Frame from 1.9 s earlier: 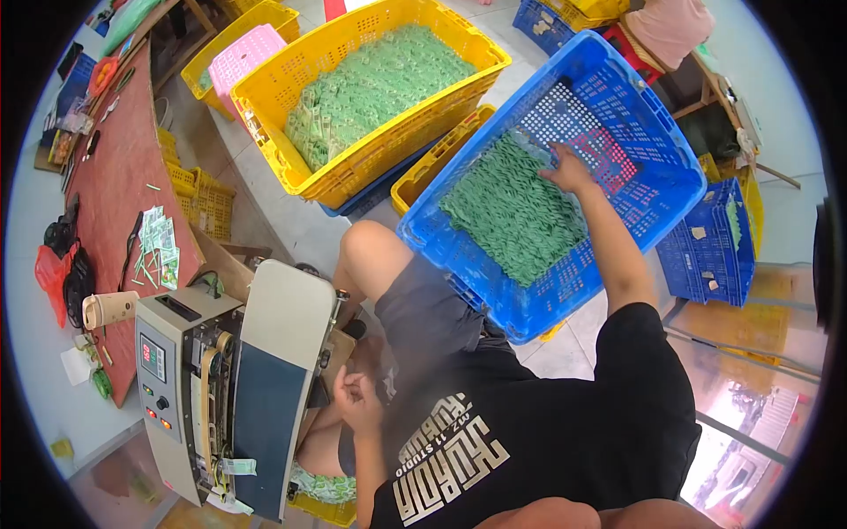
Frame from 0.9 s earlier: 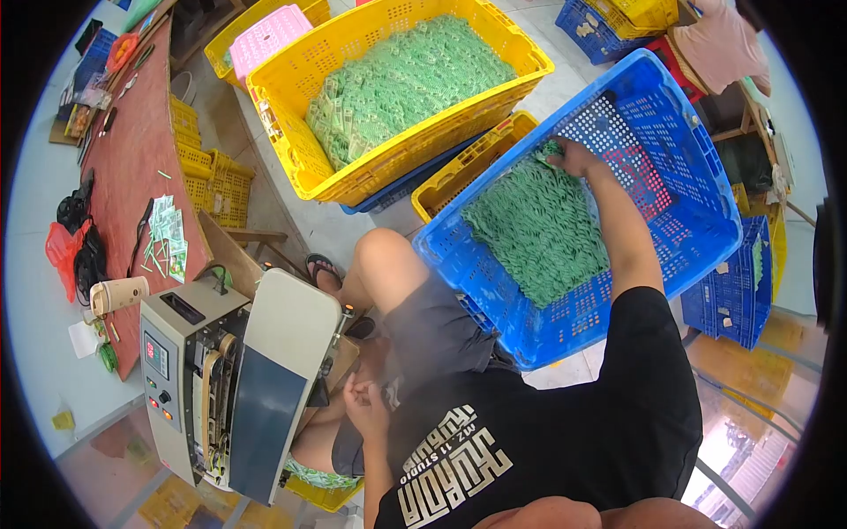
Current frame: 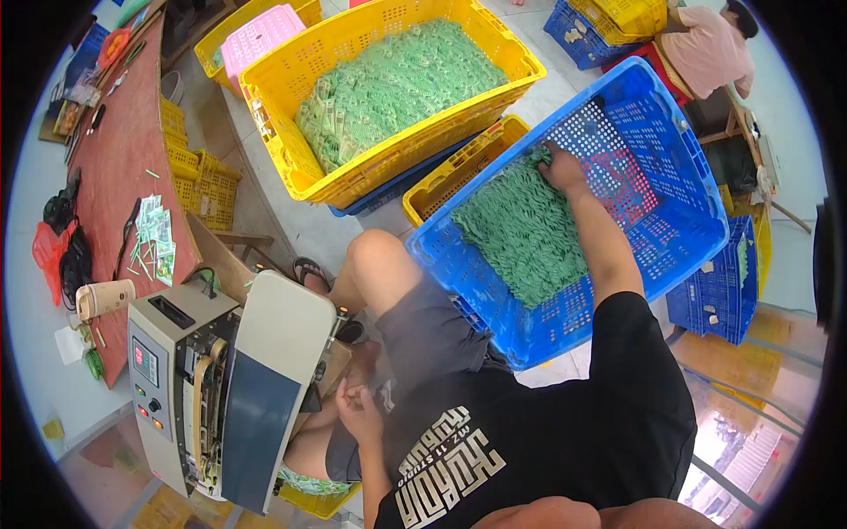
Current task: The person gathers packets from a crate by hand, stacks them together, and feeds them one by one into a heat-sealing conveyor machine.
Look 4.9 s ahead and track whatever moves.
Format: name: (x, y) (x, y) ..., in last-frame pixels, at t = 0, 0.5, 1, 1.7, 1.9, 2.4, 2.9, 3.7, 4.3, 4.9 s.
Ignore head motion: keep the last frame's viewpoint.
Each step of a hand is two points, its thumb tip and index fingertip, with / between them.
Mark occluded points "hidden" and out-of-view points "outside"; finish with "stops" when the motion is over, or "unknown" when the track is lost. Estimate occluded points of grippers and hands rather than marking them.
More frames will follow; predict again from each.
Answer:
stack of green packets: (540, 156) (546, 153) (569, 175) (275, 348) (273, 351) (276, 364) (269, 368) (278, 358) (286, 358) (283, 353)
left hand: (363, 391)/(345, 380) (359, 390)/(343, 379) (373, 377)/(355, 361) (309, 347)/(239, 349) (293, 363)/(239, 347) (293, 383)/(251, 354) (286, 375)/(247, 359) (291, 366)/(263, 353) stops
right hand: (542, 166)/(547, 145) (549, 161)/(552, 139) (576, 176)/(578, 162) (280, 365)/(268, 335) (282, 344)/(281, 329) (299, 372)/(260, 347) (288, 391)/(239, 354) (291, 379)/(257, 350) (304, 361)/(259, 348) (298, 363)/(262, 341)

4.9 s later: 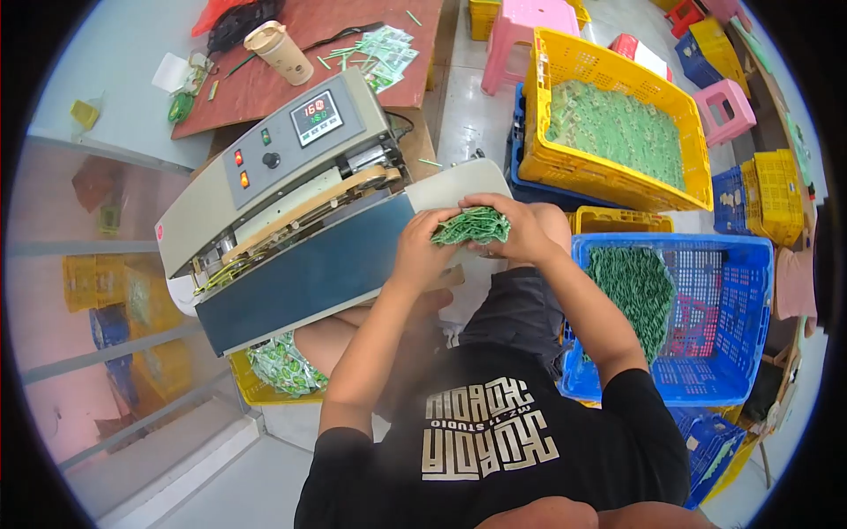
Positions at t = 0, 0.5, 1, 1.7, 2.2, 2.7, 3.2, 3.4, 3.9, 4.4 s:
stack of green packets: (471, 226) (449, 190) (438, 186) (436, 183) (432, 188) (436, 183) (426, 187) stops
clear packet of green sticks: hidden hidden (413, 196) (307, 245) (307, 245) (307, 245) hidden hidden hidden hidden
clear packet of green sticks: hidden hidden hidden (298, 254) (162, 339) (162, 339) (162, 339) (162, 339) hidden hidden
clear packet of green sticks: hidden hidden hidden hidden hidden (409, 198) (329, 235) stops
clear packet of green sticks: hidden hidden hidden hidden hidden hidden hidden hidden (364, 215) (289, 253)
left hand: (461, 242)/(456, 213) (418, 208)/(412, 207) (396, 201)/(394, 206) (397, 203)/(395, 205) (393, 215)/(387, 213) (388, 201)/(388, 204) (389, 214)/(387, 214) (402, 199)/(399, 201) (336, 228)/(336, 229) (396, 200)/(399, 201)
right hand: (472, 244)/(469, 202) (452, 200)/(453, 176) (439, 193)/(441, 171) (428, 193)/(433, 170) (424, 200)/(436, 167) (425, 193)/(436, 167) (413, 198)/(427, 176) (419, 192)/(434, 169) (421, 195)/(430, 174) (420, 195)/(428, 173)

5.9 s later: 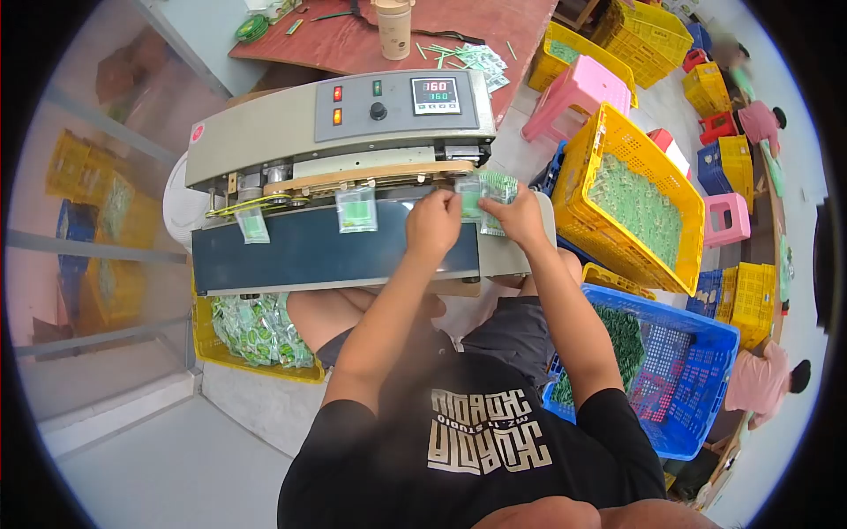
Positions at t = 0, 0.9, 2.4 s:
clear packet of green sticks: (470, 200) (317, 214) hidden
clear packet of green sticks: hidden (460, 197) (233, 230)
left hand: (458, 196)/(452, 205) (446, 201)/(437, 205) (417, 198)/(409, 199)
right hand: (481, 202)/(491, 190) (485, 194)/(492, 181) (491, 183)/(492, 189)

